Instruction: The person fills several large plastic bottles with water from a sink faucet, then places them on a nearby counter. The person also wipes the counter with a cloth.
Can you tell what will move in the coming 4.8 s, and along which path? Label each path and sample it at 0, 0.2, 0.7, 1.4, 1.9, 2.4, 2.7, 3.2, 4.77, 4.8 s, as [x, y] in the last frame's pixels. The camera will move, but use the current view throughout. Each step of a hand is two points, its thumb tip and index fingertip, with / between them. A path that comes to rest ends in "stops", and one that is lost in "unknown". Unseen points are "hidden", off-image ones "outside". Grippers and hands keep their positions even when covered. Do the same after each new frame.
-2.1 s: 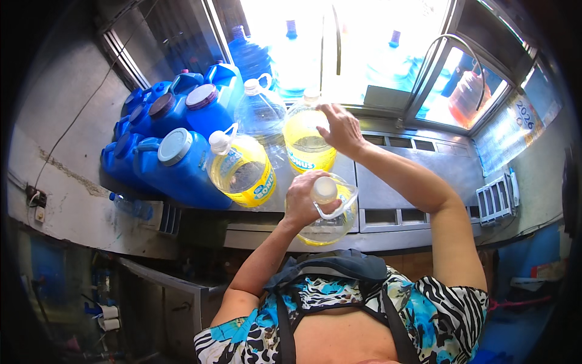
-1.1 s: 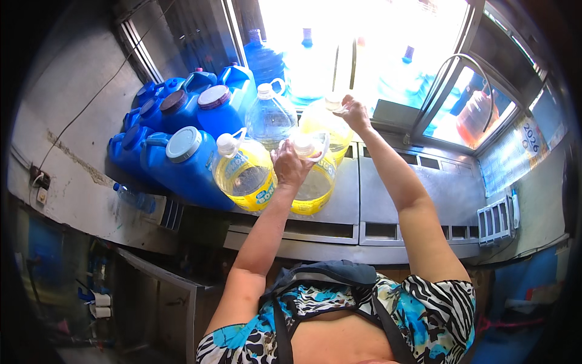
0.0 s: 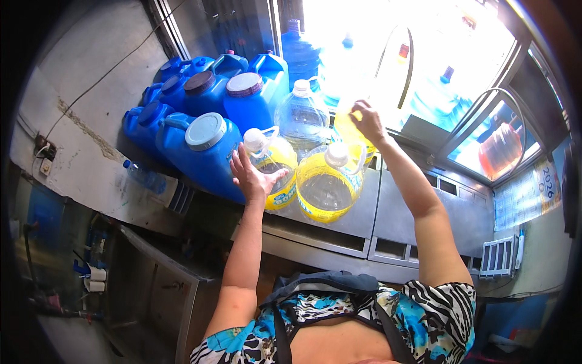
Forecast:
large clear bottle with yellow label: [329, 182] [329, 182] [329, 182] [329, 182] [329, 182] [329, 182] [329, 182] [328, 180] [341, 161] [340, 162]
large clear bottle with yellow label: [356, 123] [356, 123] [356, 123] [359, 129] [365, 134] [349, 125] [344, 124] [342, 119] stops
large clear bottle with yellow label: [271, 168] [271, 168] [271, 168] [271, 168] [271, 168] [271, 168] [271, 168] [273, 165] [279, 145] [279, 145]
large clear unlabeled bottle: [303, 116] [303, 116] [303, 116] [306, 119] [313, 100] [314, 96] [309, 88] stops
left hand: [285, 172]/[242, 143] [283, 174]/[241, 144] [273, 183]/[240, 145] [310, 111]/[313, 75] [315, 91]/[315, 58] [313, 92]/[308, 69] [283, 142]/[275, 101] [274, 138]/[269, 119] [255, 218]/[239, 206] [249, 219]/[232, 208]
right hand: [351, 116]/[352, 104] [315, 114]/[313, 88] [356, 87]/[367, 79] [372, 116]/[384, 102] [381, 140]/[394, 114] [358, 120]/[372, 103] [356, 118]/[363, 95] [333, 178]/[358, 141] [374, 183]/[358, 186] [373, 185]/[358, 189]

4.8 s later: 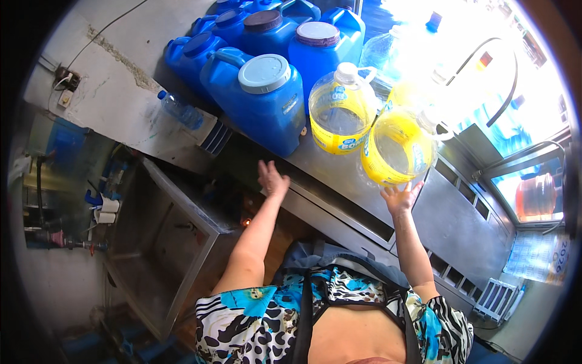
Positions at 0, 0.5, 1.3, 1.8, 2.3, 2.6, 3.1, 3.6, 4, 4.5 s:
dark green cloth: [242, 164] [292, 192] [396, 243] [378, 202] [334, 197] [306, 193] [415, 259] [449, 287] [463, 295] [458, 289]
left hand: [285, 176]/[270, 160] [329, 224]/[315, 203] [306, 188]/[302, 171] [328, 143]/[328, 136] [322, 146]/[314, 130] [312, 166]/[311, 156] [342, 222]/[345, 219] [409, 261]/[408, 256] [463, 276]/[456, 284] [449, 263]/[445, 264]
right hand: [422, 182]/[405, 179] [335, 204]/[336, 198] [422, 247]/[415, 251] [355, 197]/[373, 193] [269, 175]/[268, 166] [310, 225]/[303, 210] [396, 277]/[402, 264] [431, 291]/[437, 284] [457, 282]/[460, 275] [456, 275]/[456, 270]

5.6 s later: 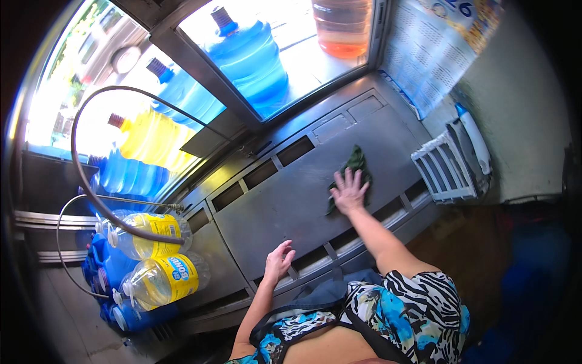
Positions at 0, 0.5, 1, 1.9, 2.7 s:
dark green cloth: [351, 180] [367, 158] [284, 234] [255, 220] [222, 274]
left hand: [294, 252]/[290, 242] [289, 268]/[285, 257] [285, 286]/[280, 276] [274, 322]/[270, 314] [255, 331]/[251, 325]
right hand: [336, 191]/[343, 174] [337, 168]/[347, 152] [287, 253]/[277, 250] [257, 235]/[252, 220] [232, 280]/[223, 279]

